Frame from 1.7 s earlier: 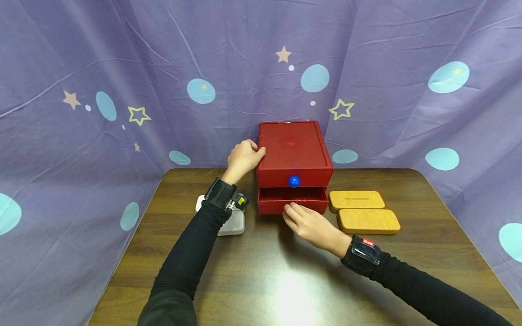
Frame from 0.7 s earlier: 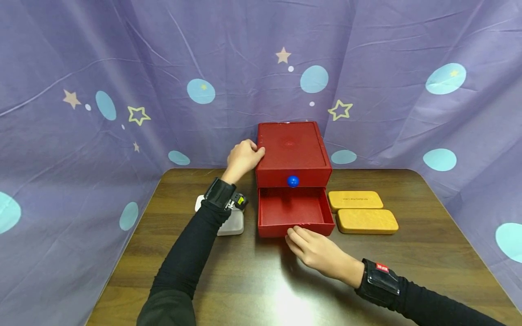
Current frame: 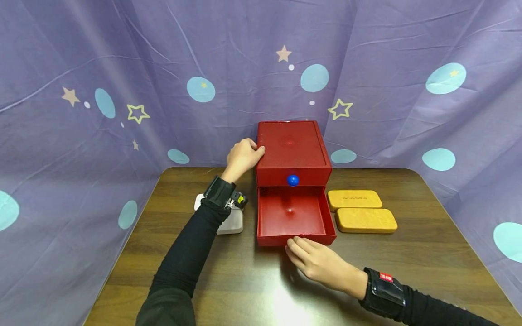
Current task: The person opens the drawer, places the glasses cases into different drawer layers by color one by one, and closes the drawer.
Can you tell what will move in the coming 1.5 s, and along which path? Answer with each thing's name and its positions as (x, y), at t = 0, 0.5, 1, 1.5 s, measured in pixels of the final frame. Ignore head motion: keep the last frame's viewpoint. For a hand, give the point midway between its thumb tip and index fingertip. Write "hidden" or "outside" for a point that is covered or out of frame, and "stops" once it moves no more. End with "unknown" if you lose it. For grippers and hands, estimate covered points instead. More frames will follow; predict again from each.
right hand: (297, 253) (297, 255) (296, 254) (293, 242)

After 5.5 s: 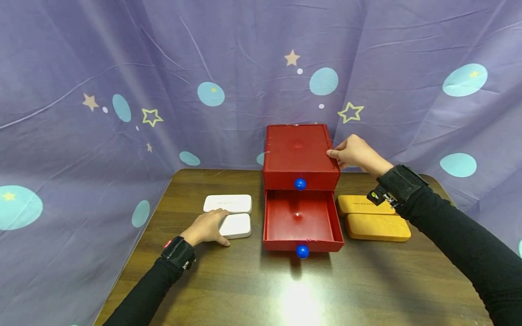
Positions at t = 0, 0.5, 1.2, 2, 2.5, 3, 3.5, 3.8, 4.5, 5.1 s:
white glasses case: (227, 226) (227, 227) (227, 227) (230, 206) (256, 197) (295, 196) (302, 203) (303, 204) (300, 213) (301, 219)
left hand: (234, 231) (234, 232) (233, 229) (240, 208) (269, 200) (304, 200) (311, 206) (313, 207) (306, 222) (309, 227)

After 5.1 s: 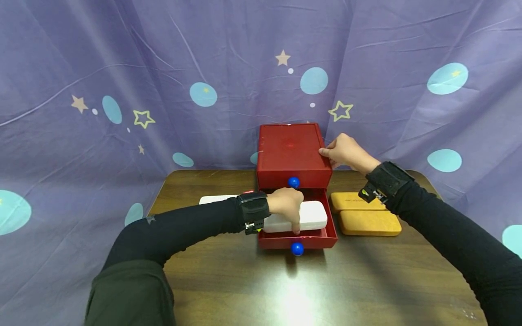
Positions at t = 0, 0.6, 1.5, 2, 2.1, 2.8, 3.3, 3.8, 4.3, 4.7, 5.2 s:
white glasses case: (294, 216) (296, 224) stops
left hand: (302, 224) (303, 230) (301, 231) (299, 230) (299, 230) (302, 227) (302, 204) (285, 176) (255, 165) (242, 174) (239, 189)

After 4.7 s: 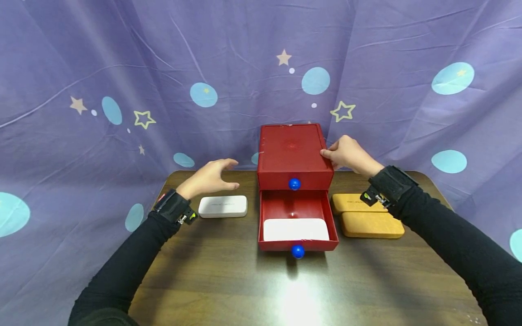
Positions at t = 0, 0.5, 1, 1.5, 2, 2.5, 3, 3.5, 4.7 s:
white glasses case: (223, 206) (223, 206) (223, 206) (223, 207) (223, 208) (223, 209) (220, 209) (218, 204) (221, 178)
left hand: (242, 175) (239, 191) (235, 204) (233, 211) (231, 211) (231, 210) (228, 211) (226, 207) (239, 178)

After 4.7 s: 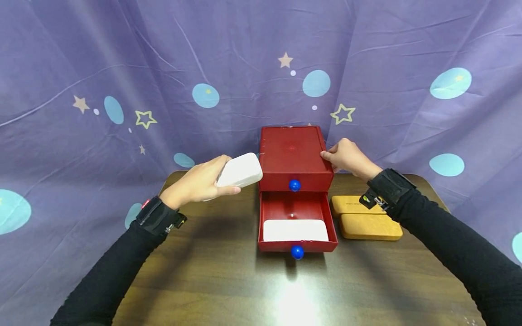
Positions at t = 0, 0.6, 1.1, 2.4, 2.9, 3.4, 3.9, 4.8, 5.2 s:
white glasses case: (229, 176) (259, 193) (276, 206) (291, 212) (292, 213) (295, 211) (298, 208) (292, 207) (292, 206)
left hand: (240, 178) (268, 198) (282, 212) (298, 215) (292, 218) (293, 215) (299, 211) (293, 214) (293, 215)

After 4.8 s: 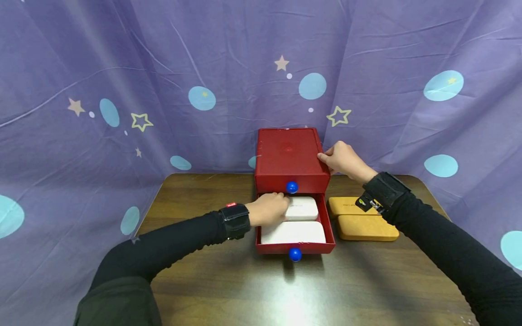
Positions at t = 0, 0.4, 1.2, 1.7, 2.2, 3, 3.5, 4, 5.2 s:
left hand: (290, 215) (290, 217) (291, 213) (291, 215) (289, 213) (312, 226) (316, 255) (310, 270) (300, 270)

